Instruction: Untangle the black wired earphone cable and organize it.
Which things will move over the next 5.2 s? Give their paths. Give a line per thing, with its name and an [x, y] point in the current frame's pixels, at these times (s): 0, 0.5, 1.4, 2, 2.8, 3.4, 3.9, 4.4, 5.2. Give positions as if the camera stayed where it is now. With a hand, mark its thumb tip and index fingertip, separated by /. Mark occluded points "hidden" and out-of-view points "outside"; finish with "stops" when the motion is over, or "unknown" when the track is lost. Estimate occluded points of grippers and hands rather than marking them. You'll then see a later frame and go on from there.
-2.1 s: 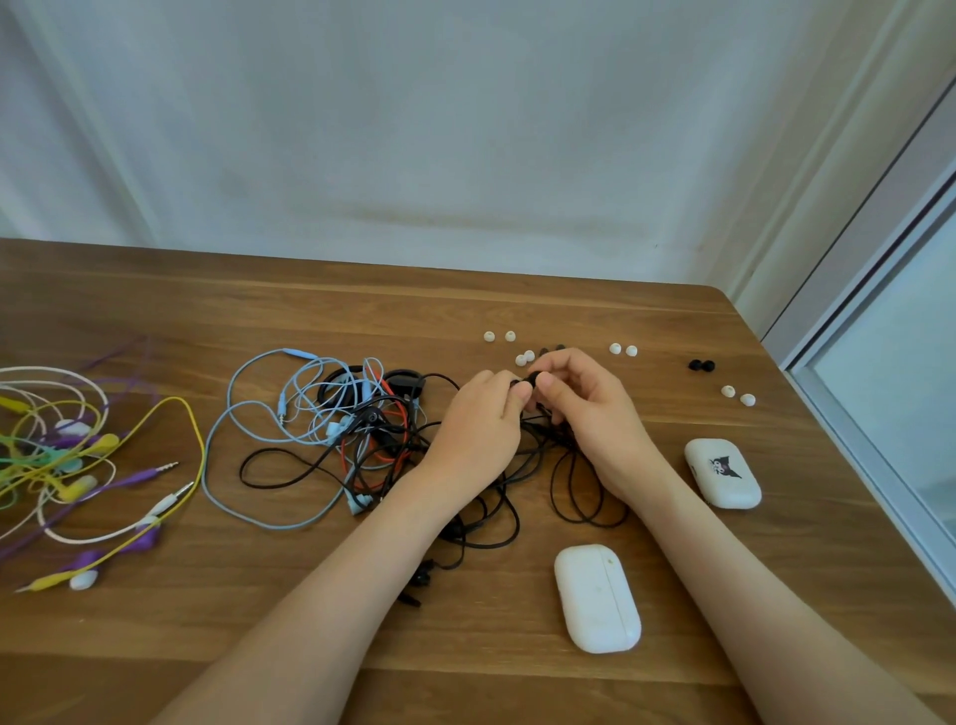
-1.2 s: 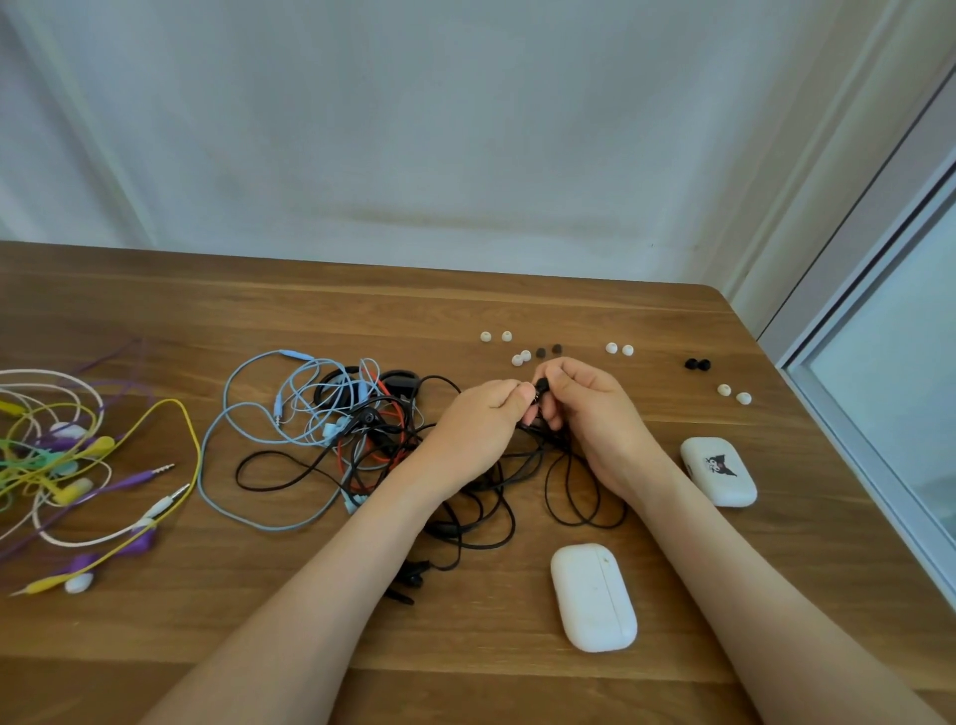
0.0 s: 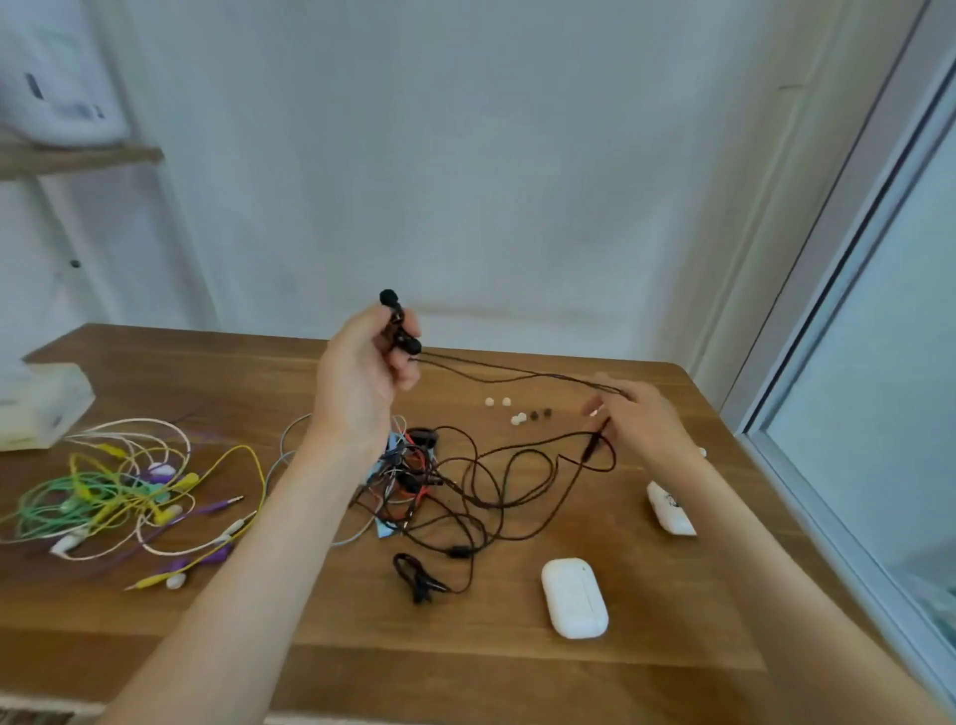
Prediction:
black wired earphones: [500, 433] [573, 468] [345, 449] outside hidden hidden [65, 389] [249, 422] [111, 430]
left hand: [390, 309]/[405, 320] [498, 430]/[523, 427] [437, 301]/[464, 343] [203, 260]/[238, 295] [499, 384]/[483, 392] [381, 273]/[402, 298] [326, 299]/[345, 320] [376, 386]/[371, 427] [406, 338]/[411, 368]
right hand: [597, 374]/[578, 406] [628, 301]/[595, 343] [454, 435]/[438, 360] [436, 444]/[453, 445] [469, 309]/[447, 323] [423, 441]/[401, 393] [457, 346]/[435, 365] [503, 361]/[482, 367] [418, 377]/[404, 369]

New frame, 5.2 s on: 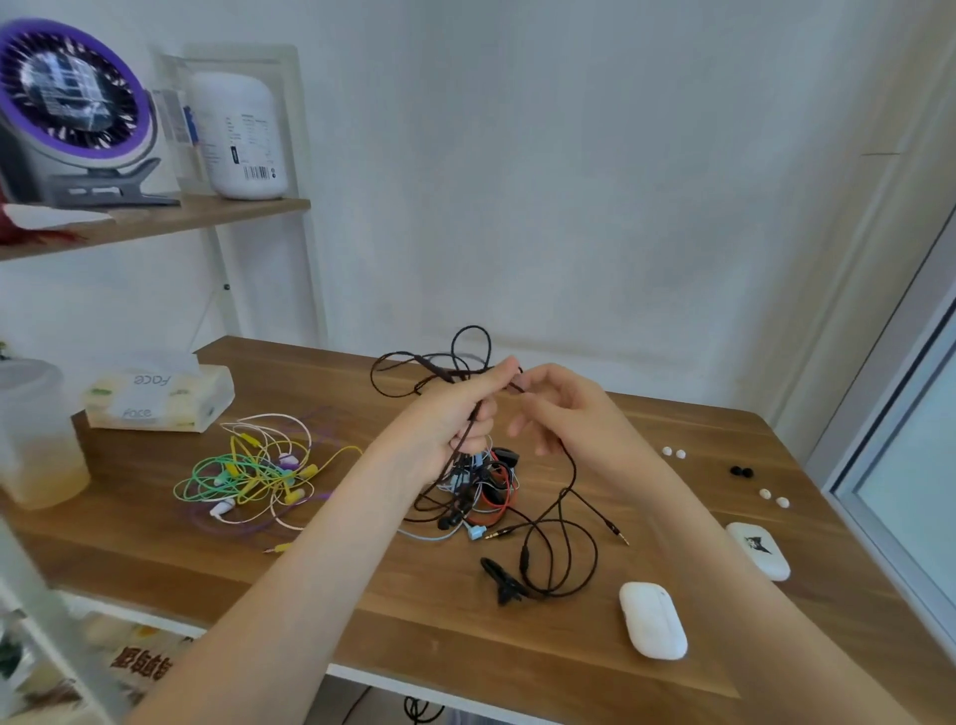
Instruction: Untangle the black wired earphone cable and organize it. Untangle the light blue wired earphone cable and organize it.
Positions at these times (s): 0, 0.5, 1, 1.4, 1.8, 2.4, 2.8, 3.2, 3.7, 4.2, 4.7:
black wired earphones: [456, 381] [413, 385] [432, 368] [369, 359] [248, 310] [237, 382] [286, 445] [267, 466] stops
light blue wired earphones: [460, 490] [460, 490] [460, 490] [460, 490] [460, 490] [430, 503] [444, 494] [449, 446] [478, 363] [484, 374] [421, 366]
left hand: [518, 362]/[517, 388] [441, 352]/[450, 360] [467, 380]/[487, 356] [485, 374]/[471, 398] [362, 306]/[365, 335] [271, 404]/[267, 410] [292, 462]/[278, 417] [396, 474]/[381, 391] [521, 374]/[492, 351] [477, 262]/[497, 299] [387, 209]/[426, 249]
right hand: [521, 396]/[510, 389] [579, 431]/[586, 459] [554, 356]/[549, 371] [456, 332]/[452, 332] [365, 450]/[373, 425] [363, 522]/[375, 491] [427, 497]/[435, 503] [431, 403]/[429, 409] [486, 305]/[481, 314] [468, 434]/[468, 444] [504, 430]/[493, 442]

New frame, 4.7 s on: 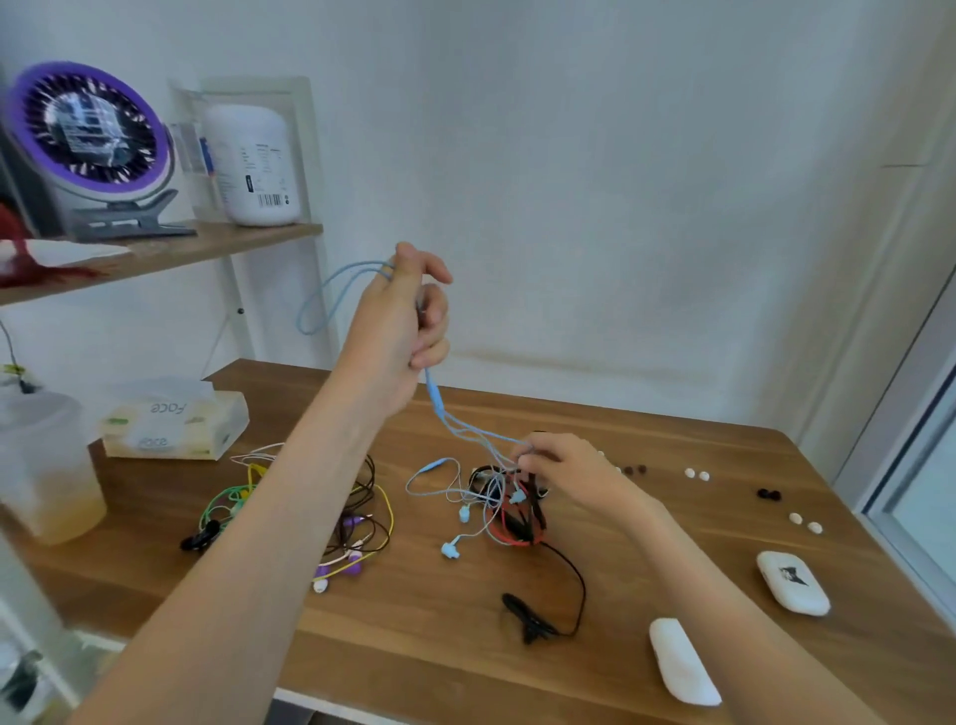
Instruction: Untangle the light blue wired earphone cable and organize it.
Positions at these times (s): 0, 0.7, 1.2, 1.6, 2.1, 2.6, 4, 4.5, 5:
light blue wired earphones: [436, 392] [477, 412] [460, 425] [506, 425] [500, 405] [553, 434] [573, 505] [587, 514] [604, 499]
left hand: [404, 241]/[444, 279] [476, 257]/[514, 299] [469, 370]/[487, 394] [567, 387]/[536, 432] [526, 348]/[527, 390] [591, 396]/[580, 422] [595, 458]/[566, 497] [618, 475]/[581, 483] [607, 471]/[607, 477]
right hand: [522, 457]/[512, 469] [453, 497]/[450, 484] [528, 386]/[527, 430] [546, 370]/[533, 396] [554, 429]/[553, 451] [641, 478]/[638, 496] [648, 483]/[645, 480] [636, 486]/[639, 481] [635, 484]/[631, 473]

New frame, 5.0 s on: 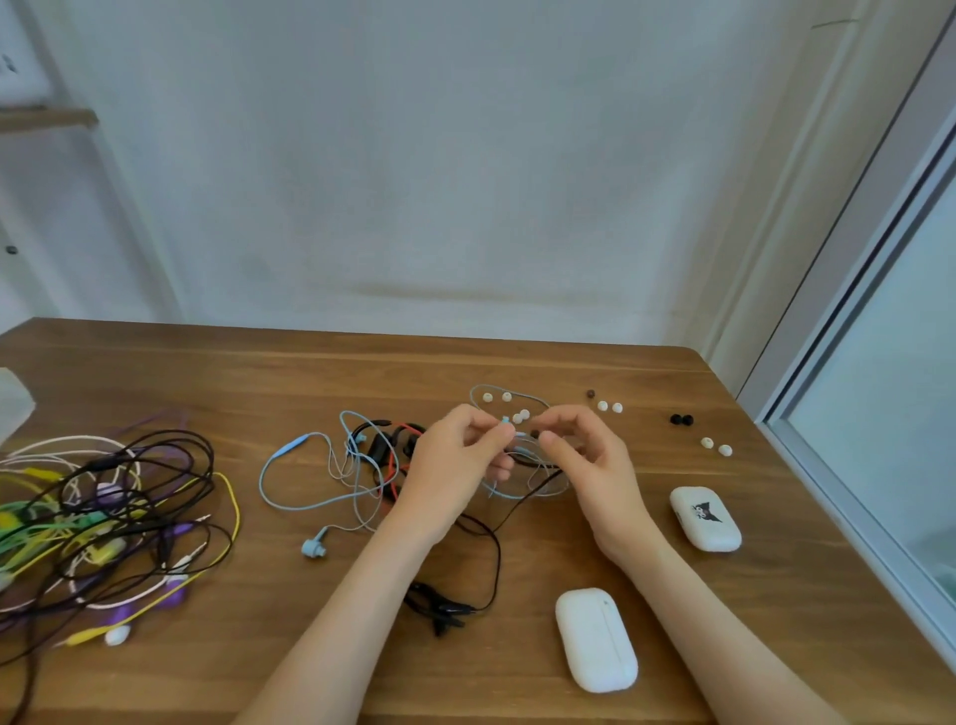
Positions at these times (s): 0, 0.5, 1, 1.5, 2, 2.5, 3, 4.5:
light blue wired earphones: [511, 448] [504, 447] [511, 449] [519, 464] [508, 464] [476, 485] [502, 469] [492, 475]
dark gray ear tip: [590, 393] [590, 393] [602, 380] [589, 393] [575, 407] [561, 420] stops
left hand: [507, 422]/[508, 429] [474, 410]/[475, 411] [530, 382]/[522, 378] [519, 421]/[513, 423] [489, 408]/[486, 404] [453, 390]/[454, 388] [468, 410]/[467, 411] [477, 404]/[475, 401]
right hand: [540, 434]/[535, 422] [582, 421]/[568, 405] [615, 383]/[606, 387] [589, 414]/[580, 413] [537, 394]/[514, 398] [464, 458]/[427, 424] [532, 403]/[524, 369] [514, 420]/[512, 423]

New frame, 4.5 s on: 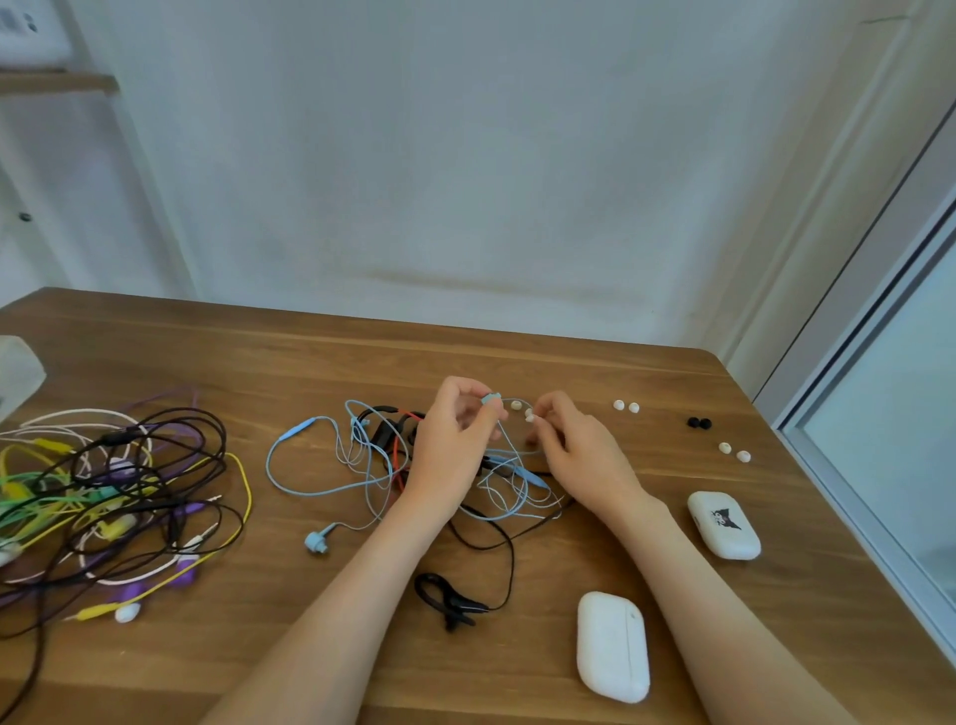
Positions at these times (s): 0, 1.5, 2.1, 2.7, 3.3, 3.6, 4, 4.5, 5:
light blue wired earphones: [508, 471] [505, 496] stops
white silicone ear tip: [530, 417] [512, 426] [509, 427] [516, 429] [515, 435] [513, 433] [495, 417] hidden hidden
left hand: [495, 398]/[494, 395] [506, 422]/[516, 413] [508, 424]/[511, 420] [501, 424]/[512, 419] [510, 433]/[512, 433] [507, 429]/[511, 428] [494, 407]/[505, 406] [485, 410]/[504, 413] [500, 407]/[509, 422]
right hand: [531, 416]/[529, 419] [517, 421]/[506, 428] [511, 430]/[504, 441] [521, 423]/[510, 439] [519, 428]/[506, 446] [515, 428]/[510, 436] [540, 429]/[526, 428] [551, 468]/[541, 466] [500, 432]/[491, 415]

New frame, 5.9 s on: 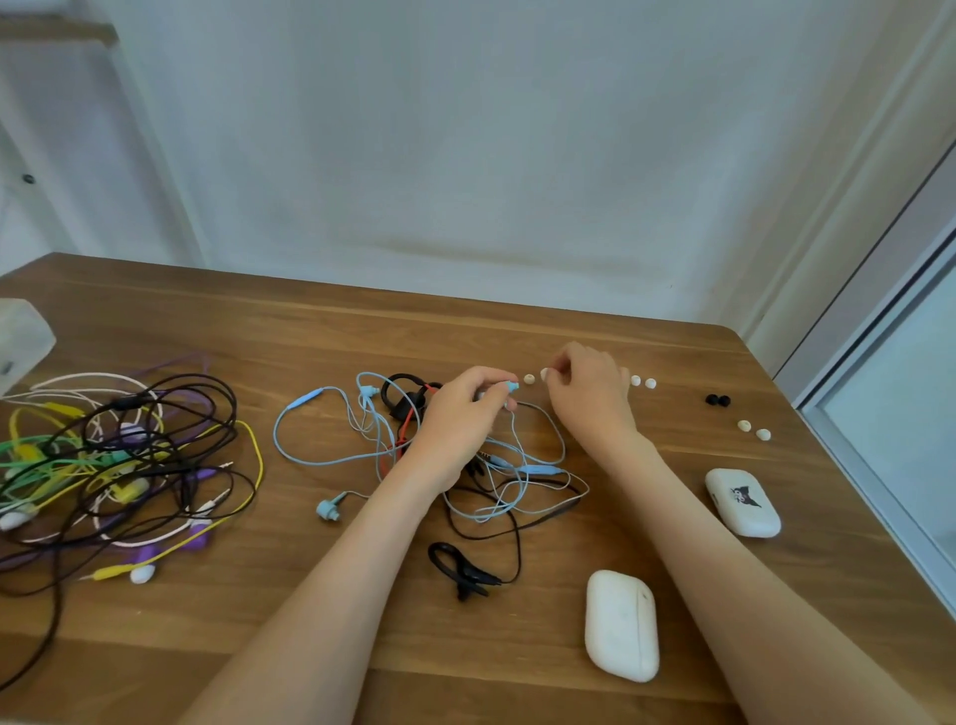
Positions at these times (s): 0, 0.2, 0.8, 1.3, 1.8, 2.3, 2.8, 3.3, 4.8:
light blue wired earphones: [523, 466] [518, 467] [515, 468] [514, 468] [515, 469] [515, 469] [512, 469] [507, 470] [500, 401]
white silicone ear tip: [545, 374] [532, 389] [533, 398] [536, 397] [538, 397] [539, 397] [532, 403] [522, 411] hidden
left hand: [501, 379]/[520, 373] [521, 387]/[530, 379] [525, 393]/[527, 391] [521, 393]/[532, 387] [525, 396]/[537, 390] [522, 397]/[531, 393] [522, 402]/[526, 401] [516, 405]/[518, 404] [452, 270]/[455, 288]
right hand: [552, 364]/[549, 368] [535, 386]/[536, 386] [536, 397]/[528, 390] [549, 396]/[529, 388] [540, 396]/[526, 399] [542, 393]/[529, 398] [538, 396]/[519, 402] [532, 403]/[521, 407] [525, 404]/[530, 425]

